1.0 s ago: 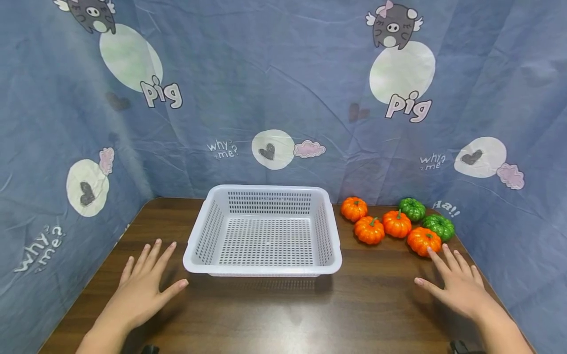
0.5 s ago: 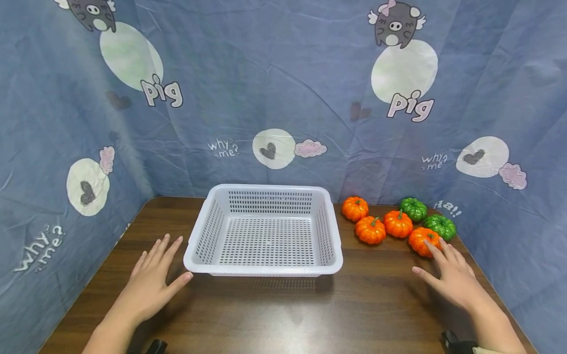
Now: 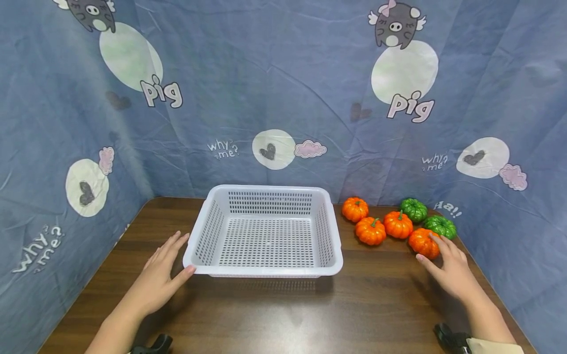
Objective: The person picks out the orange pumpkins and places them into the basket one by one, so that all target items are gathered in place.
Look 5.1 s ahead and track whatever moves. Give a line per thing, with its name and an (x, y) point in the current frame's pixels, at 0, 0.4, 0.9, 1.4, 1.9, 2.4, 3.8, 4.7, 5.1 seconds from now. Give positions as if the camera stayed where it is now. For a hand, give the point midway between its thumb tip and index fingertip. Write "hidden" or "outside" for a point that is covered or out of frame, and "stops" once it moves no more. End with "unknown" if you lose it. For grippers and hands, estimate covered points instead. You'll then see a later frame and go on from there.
orange pumpkin: (424, 243) (424, 243) (425, 242) (426, 243) (425, 243) (425, 244) (424, 239) (401, 225) (380, 221)
right hand: (414, 244) (414, 239) (416, 236) (417, 236) (418, 238) (420, 240) (418, 236) (396, 221) (375, 218)

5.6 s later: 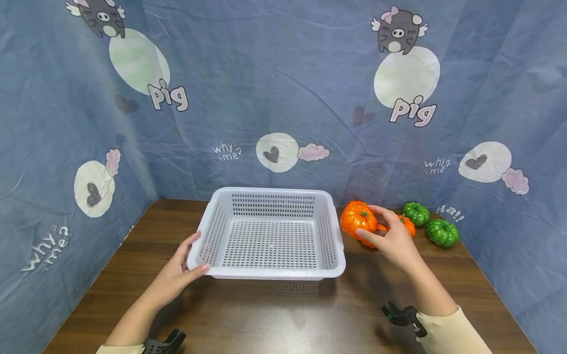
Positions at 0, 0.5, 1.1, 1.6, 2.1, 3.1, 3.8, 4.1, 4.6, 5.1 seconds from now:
orange pumpkin: (358, 219) (335, 218) (302, 219) (274, 222) (252, 227) (240, 247) stops
right hand: (353, 217) (328, 215) (294, 215) (267, 219) (245, 222) (231, 241) (232, 245) (233, 246) (233, 245) (231, 240)

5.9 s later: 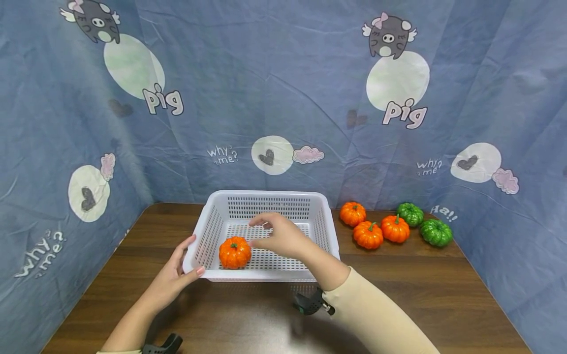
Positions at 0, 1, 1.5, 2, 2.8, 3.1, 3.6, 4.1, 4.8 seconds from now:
right hand: (242, 235) (300, 222) (332, 221) (355, 224) (366, 231) (365, 232) stops

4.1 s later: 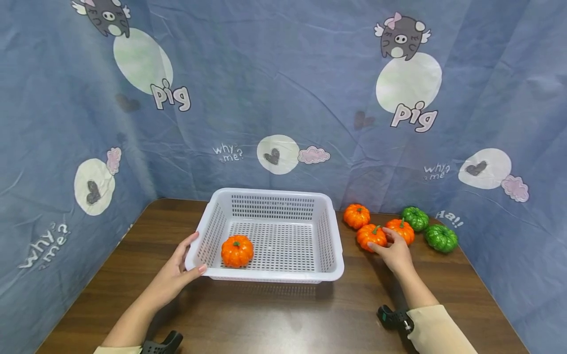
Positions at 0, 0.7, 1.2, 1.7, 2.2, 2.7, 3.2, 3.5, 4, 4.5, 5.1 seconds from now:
orange pumpkin: (371, 238) (372, 241) (374, 240) (371, 234) (366, 226) (346, 215) (319, 209) (302, 204) (279, 208) (268, 213) (260, 222)
right hand: (367, 235) (366, 238) (368, 237) (366, 230) (361, 222) (341, 212) (314, 205) (297, 200) (273, 203) (262, 209) (254, 217)

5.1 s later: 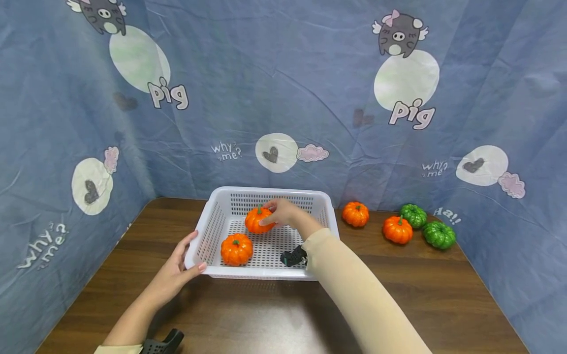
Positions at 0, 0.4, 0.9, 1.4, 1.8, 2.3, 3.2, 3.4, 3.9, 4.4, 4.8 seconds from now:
right hand: (253, 216) (252, 219) (253, 221) (253, 221) (255, 213) (265, 203) (293, 203) (301, 205) (327, 212) (358, 214) (378, 215)

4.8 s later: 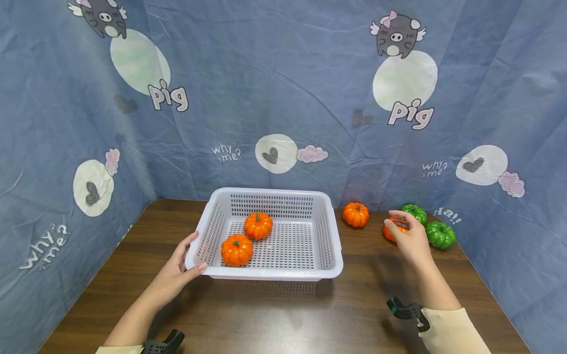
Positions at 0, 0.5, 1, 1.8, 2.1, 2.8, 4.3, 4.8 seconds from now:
orange pumpkin: (395, 230) (395, 230) (398, 229) (397, 229) (397, 229) (397, 230) (393, 221) (383, 218)
right hand: (378, 215) (392, 220) (395, 224) (394, 225) (393, 226) (393, 226) (388, 216) (378, 214)

